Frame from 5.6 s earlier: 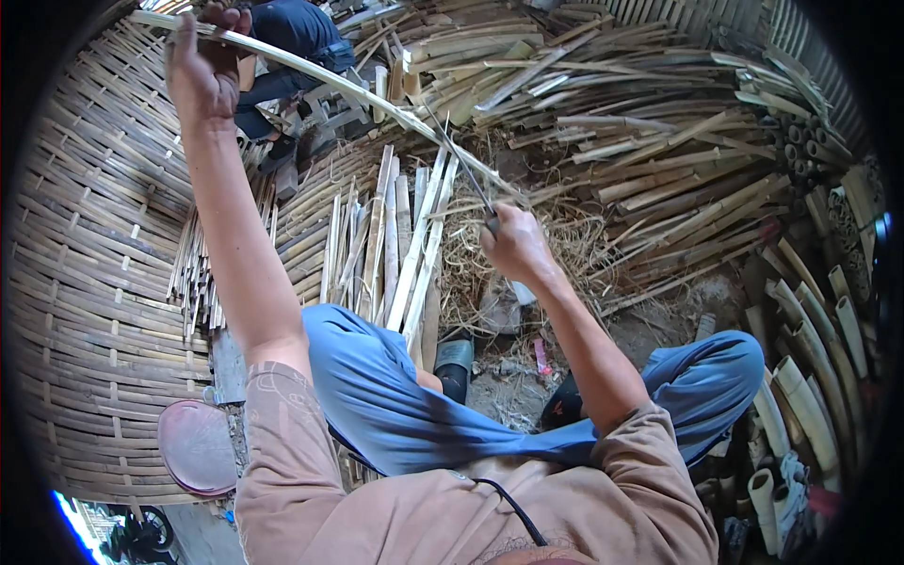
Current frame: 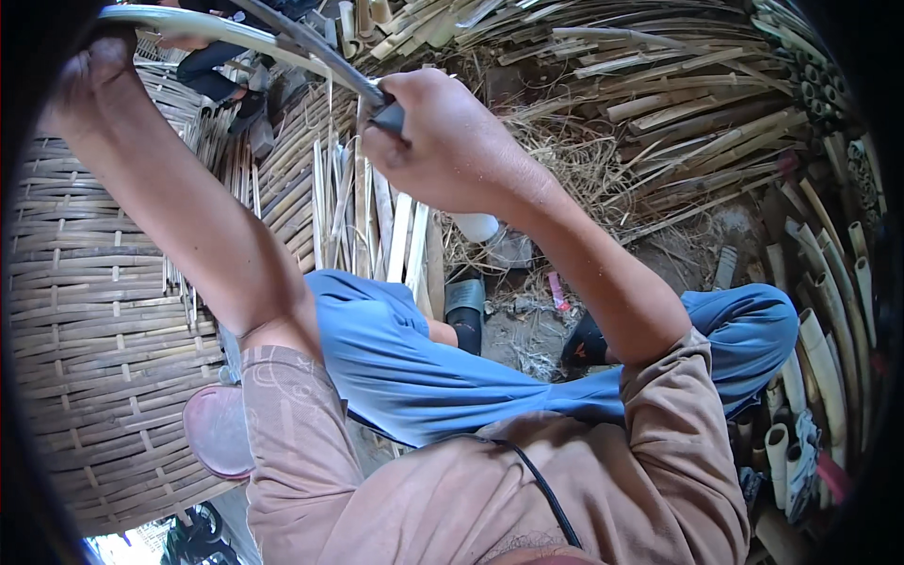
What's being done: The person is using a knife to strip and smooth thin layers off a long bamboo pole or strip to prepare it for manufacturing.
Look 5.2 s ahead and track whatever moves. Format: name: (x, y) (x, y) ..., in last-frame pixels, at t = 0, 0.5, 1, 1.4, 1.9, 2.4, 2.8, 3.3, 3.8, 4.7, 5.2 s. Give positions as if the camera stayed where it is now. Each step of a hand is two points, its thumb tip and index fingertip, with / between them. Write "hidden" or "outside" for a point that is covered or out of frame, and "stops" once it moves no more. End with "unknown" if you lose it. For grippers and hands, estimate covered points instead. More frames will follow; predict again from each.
long knife with white handle: (360, 88) (384, 107) (419, 81) (471, 88) (431, 44) (421, 82) (415, 89) (400, 88) (392, 74) (522, 104) outside
long flat bamboo strip: hidden (307, 71) (328, 64) (350, 57) (307, 25) (320, 33) (320, 42) (301, 46) (296, 39) (308, 19) (304, 1)
right hand: (394, 144)/(414, 148) (408, 158)/(430, 164) (444, 126)/(447, 127) (487, 141)/(479, 134) (438, 104)/(437, 70) (430, 132)/(444, 149) (425, 140)/(438, 151) (419, 139)/(428, 145) (410, 127)/(434, 136) (493, 155)/(499, 148) (404, 33)/(418, 15)

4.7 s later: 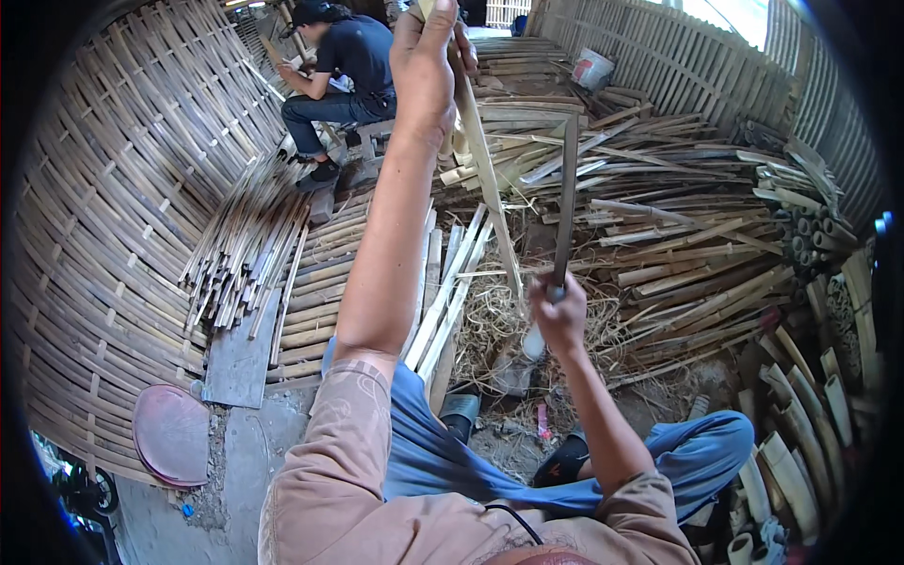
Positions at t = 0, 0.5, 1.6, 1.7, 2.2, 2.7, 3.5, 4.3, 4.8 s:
long knife with white handle: (562, 254) (554, 156) (683, 93) (681, 114) (652, 304) (635, 309) (646, 324) (580, 200) (519, 248)
long flat bamboo strip: (480, 155) (490, 148) (451, 154) (444, 153) (486, 146) (476, 154) (480, 156) (475, 173) (490, 200)
left hand: outside/(456, 10) outside/(479, 8) (407, 11)/(416, 27) (393, 13)/(402, 29) outside/(468, 16) outside outside/(452, 11) outside/(410, 27) outside/(430, 14)
right hand: (533, 286)/(538, 283) (512, 183)/(523, 175) (641, 108)/(646, 99) (652, 134)/(655, 124) (665, 313)/(654, 302) (650, 322)/(646, 311) (671, 337)/(666, 328) (583, 226)/(591, 218) (514, 270)/(522, 273)

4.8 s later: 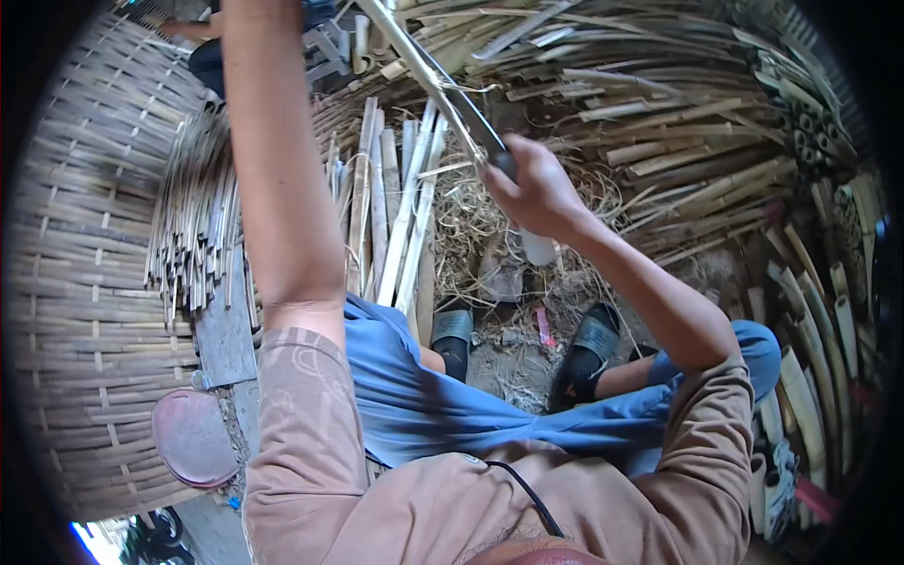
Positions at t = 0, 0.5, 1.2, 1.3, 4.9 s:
long knife with white handle: (490, 141) (465, 106) (509, 180) (506, 169) (520, 245)
long flat bamboo strip: (431, 88) (417, 61) (441, 71) (439, 72) hidden
right hand: (488, 171)/(499, 173) (470, 153)/(484, 154) (509, 206)/(513, 205) (503, 203)/(508, 203) (520, 257)/(524, 257)

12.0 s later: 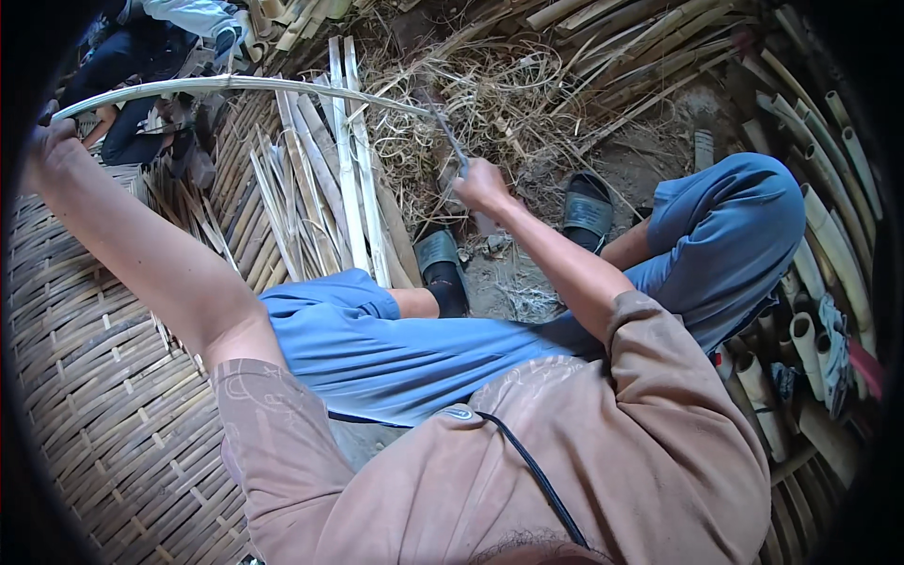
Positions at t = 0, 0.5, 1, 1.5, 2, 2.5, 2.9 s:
long knife with white handle: (459, 155) (448, 147) (448, 121) (456, 108) (354, 112) (430, 74) (287, 37)
long flat bamboo strip: hidden hidden (242, 17) (330, 36) (286, 54) (278, 73) (295, 75)
right hand: (413, 191)/(417, 182) (455, 188)/(463, 189) (479, 156)/(486, 154) (450, 137)/(456, 137) (386, 151)/(392, 136) (443, 112)/(452, 111) (288, 88)/(312, 80)

